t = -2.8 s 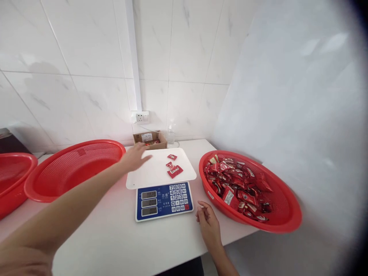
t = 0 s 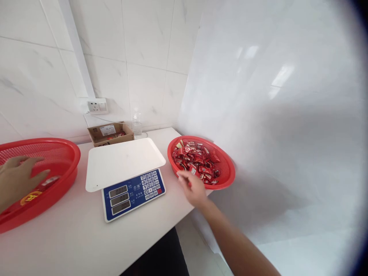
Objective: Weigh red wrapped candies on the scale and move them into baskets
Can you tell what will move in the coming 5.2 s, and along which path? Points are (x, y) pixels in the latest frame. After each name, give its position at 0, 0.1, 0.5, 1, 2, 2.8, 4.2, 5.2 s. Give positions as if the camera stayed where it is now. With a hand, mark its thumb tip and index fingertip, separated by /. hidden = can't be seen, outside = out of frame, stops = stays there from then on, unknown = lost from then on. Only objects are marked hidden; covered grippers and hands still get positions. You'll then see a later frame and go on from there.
handful of dark red wrapped candies: hidden hidden hidden hidden (191, 156) (146, 154) (129, 161) (129, 161)
right hand: (180, 178)/(175, 173) (187, 160)/(183, 155) (188, 172)/(183, 163) (193, 162)/(189, 158) (187, 158)/(186, 155) (141, 153)/(144, 150) (137, 154)/(129, 145) (192, 160)/(189, 159)

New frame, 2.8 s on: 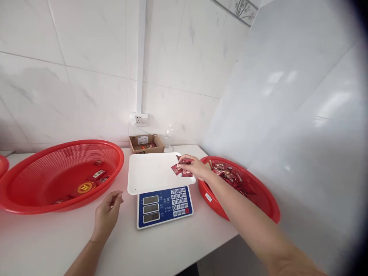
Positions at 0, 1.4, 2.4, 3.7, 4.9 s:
handful of dark red wrapped candies: (182, 167) (163, 170) stops
red candy with white lettering: hidden hidden hidden (234, 191) (179, 169)
right hand: (179, 165)/(180, 163) (171, 165)/(165, 155) (225, 183)/(221, 181) (231, 190)/(237, 195) (192, 176)/(188, 170)

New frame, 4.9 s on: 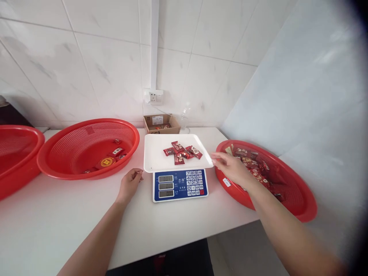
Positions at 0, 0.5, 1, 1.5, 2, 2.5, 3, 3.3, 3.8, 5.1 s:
red candy with white label: hidden hidden hidden hidden (255, 167) (208, 156) (193, 160) stops
right hand: (209, 159)/(205, 153) (225, 173)/(221, 166) (252, 183)/(249, 173) (265, 193)/(261, 187) (250, 167)/(250, 168) (222, 154)/(220, 153) (214, 180)/(213, 175) (215, 189)/(214, 188) (211, 189)/(210, 184) (211, 193)/(209, 187)

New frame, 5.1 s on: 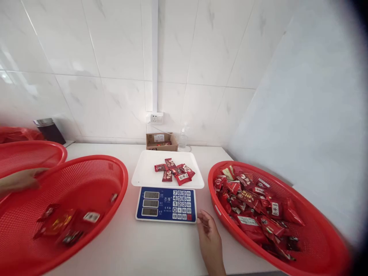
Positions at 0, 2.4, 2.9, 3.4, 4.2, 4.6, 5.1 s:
red plastic basket: hidden hidden hidden hidden (53, 140) (86, 146) (96, 154)

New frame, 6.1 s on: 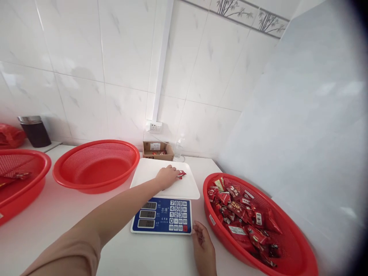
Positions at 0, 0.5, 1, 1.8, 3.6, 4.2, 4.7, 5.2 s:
handful of dark red wrapped candies: (174, 174) (124, 152) (105, 165) stops
red candy with white label: (181, 175) (145, 169) (112, 164) stops
pair of small red candies: hidden hidden hidden hidden hidden (231, 216) (214, 174) (161, 177)
large red candy packet: hidden hidden hidden hidden hidden hidden (219, 183) (173, 178)
left hand: (180, 177)/(178, 175) (129, 154)/(131, 147) (170, 192)/(174, 171) (174, 172)/(171, 170) unknown
right hand: (193, 228)/(194, 222) (192, 230)/(194, 223) (193, 230)/(194, 223) (192, 228)/(191, 224) (218, 207)/(224, 206) (226, 220)/(228, 213) (217, 175)/(216, 184) (164, 163)/(168, 172)

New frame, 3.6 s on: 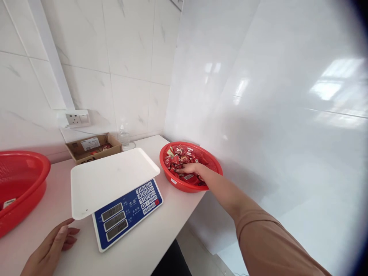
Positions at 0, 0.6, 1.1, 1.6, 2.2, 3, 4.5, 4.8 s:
pair of small red candies: hidden (185, 172) (165, 149) (115, 178) stops
large red candy packet: hidden hidden (171, 153) (129, 171) (129, 168) (115, 168) stops
right hand: (176, 172)/(178, 168) (182, 178)/(183, 172) (168, 148)/(169, 155) (111, 161)/(121, 168) (116, 157)/(123, 164) (158, 183)/(161, 172) (137, 167)/(137, 166) (113, 170)/(115, 160)

